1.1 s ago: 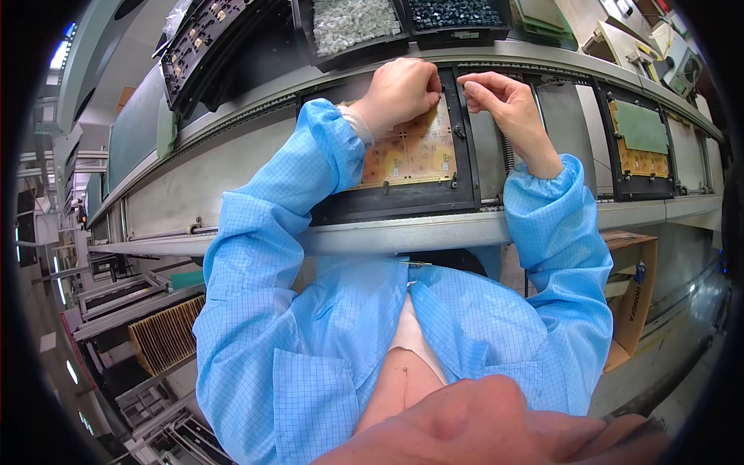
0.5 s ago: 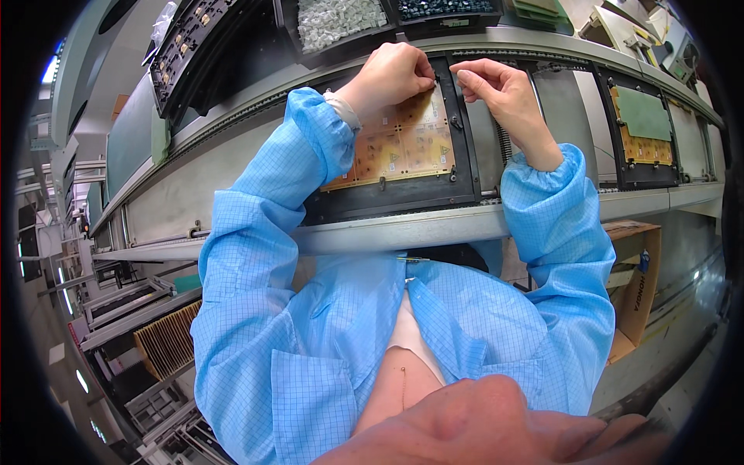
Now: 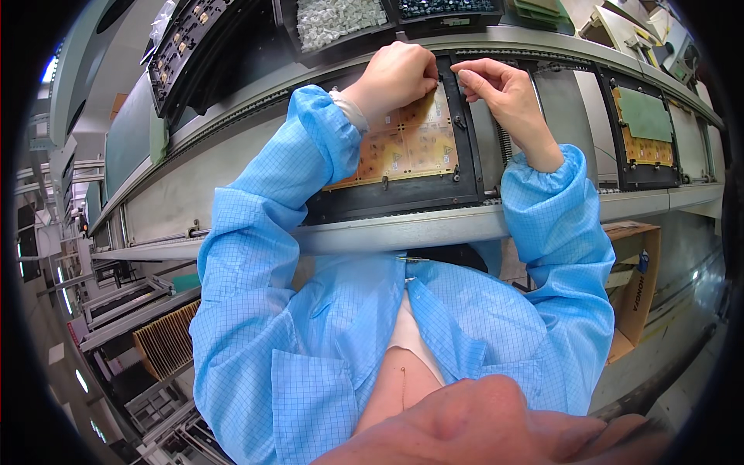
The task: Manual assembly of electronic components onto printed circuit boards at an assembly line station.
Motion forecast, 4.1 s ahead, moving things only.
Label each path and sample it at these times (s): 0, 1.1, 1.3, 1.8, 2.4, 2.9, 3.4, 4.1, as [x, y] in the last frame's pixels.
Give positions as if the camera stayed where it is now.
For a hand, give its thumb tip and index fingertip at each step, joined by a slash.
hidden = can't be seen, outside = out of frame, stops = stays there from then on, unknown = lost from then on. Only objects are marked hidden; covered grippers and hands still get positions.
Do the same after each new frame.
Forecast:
small white connector: [435, 86] [517, 74] stops
small dark capacitor: [455, 71] [493, 83] [495, 83] [485, 105] [513, 86] [525, 86] [530, 81] [531, 80]
left hand: [434, 82]/[427, 78] [391, 16]/[388, 14] [396, 11]/[396, 5] [399, 44]/[399, 36] [427, 99]/[431, 92] [433, 98]/[435, 93] [434, 90]/[438, 84] [422, 85]/[427, 77]
right hand: [464, 73]/[454, 68] [502, 87]/[493, 78] [504, 84]/[497, 76] [493, 106]/[487, 95] [519, 85]/[519, 77] [537, 86]/[534, 83] [543, 80]/[542, 79] [538, 82]/[538, 76]

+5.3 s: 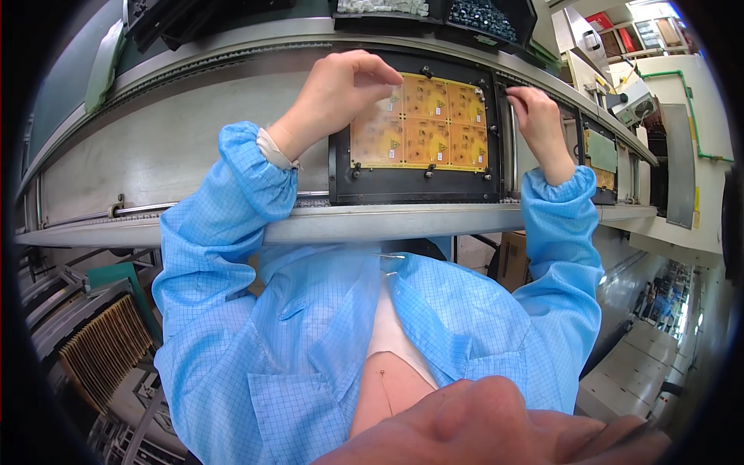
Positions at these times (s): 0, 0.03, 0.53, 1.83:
small white connector: [398, 86] [399, 87] [359, 101] [381, 112]
left hand: [386, 89]/[393, 80] [387, 90]/[395, 81] [355, 107]/[359, 99] [372, 113]/[377, 107]
right hand: [511, 95]/[510, 89] [509, 101]/[507, 95] [457, 56]/[447, 47] [412, 84]/[411, 74]

